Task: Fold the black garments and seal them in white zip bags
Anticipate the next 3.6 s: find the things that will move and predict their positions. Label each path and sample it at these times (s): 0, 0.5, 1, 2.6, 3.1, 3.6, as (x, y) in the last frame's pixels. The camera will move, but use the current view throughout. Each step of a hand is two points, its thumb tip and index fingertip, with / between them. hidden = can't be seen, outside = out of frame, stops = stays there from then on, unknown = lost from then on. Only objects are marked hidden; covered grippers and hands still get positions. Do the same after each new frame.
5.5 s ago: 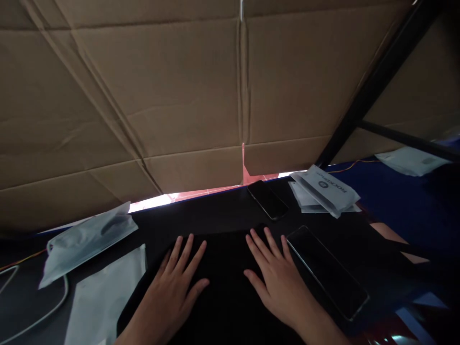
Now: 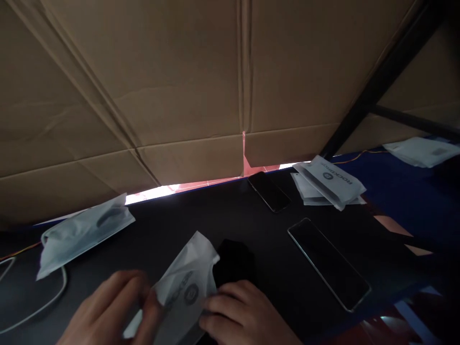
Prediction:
black garment: (236, 268) (236, 277) (227, 273) (213, 290) hidden hidden
white translucent zip bag: hidden (175, 274) (180, 280) (201, 285) (210, 287) (218, 290)
right hand: (206, 328)/(204, 324) (239, 299)/(227, 289) (204, 296)/(207, 282) (222, 321)/(225, 293) (229, 308)/(219, 282) (251, 281)/(239, 288)

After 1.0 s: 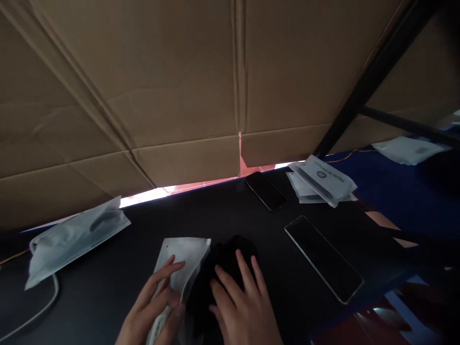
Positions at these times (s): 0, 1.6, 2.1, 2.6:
black garment: (226, 273) (213, 291) hidden hidden
white translucent zip bag: (180, 283) (201, 286) (210, 288) (218, 291)
left hand: (177, 303)/(189, 295) (206, 338)/(205, 278) unknown
right hand: (204, 297)/(208, 283) (223, 321)/(225, 293) (229, 308)/(219, 283) (250, 280)/(239, 287)

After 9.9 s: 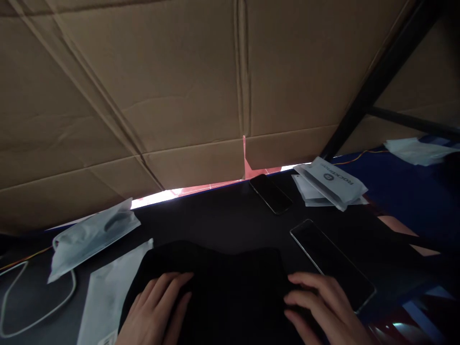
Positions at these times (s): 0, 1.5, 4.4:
black garment: (223, 297) (220, 288) (247, 294)
left hand: (188, 295)/(195, 276) (212, 327)/(220, 288) (233, 290)/(235, 275)

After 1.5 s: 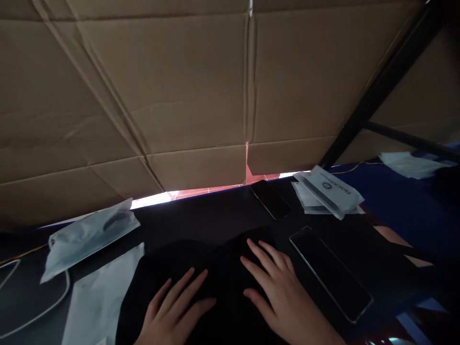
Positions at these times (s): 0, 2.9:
black garment: (219, 292) (248, 298)
left hand: (211, 332)/(220, 292) (235, 293)/(236, 279)
right hand: (248, 284)/(237, 256) (290, 295)/(279, 287)

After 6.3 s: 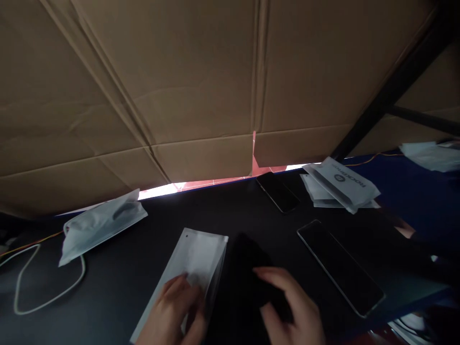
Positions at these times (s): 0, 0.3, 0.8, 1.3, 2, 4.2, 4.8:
black garment: (248, 287) (240, 278) (248, 277) (244, 287) hidden hidden hidden
white translucent zip bag: hidden hidden (201, 292) (201, 297) (209, 303) (212, 301) (219, 318)
right hand: (267, 293)/(252, 278) (239, 297)/(222, 294) (226, 297)/(220, 286) (187, 335)/(190, 310) (207, 344)/(206, 326) unknown

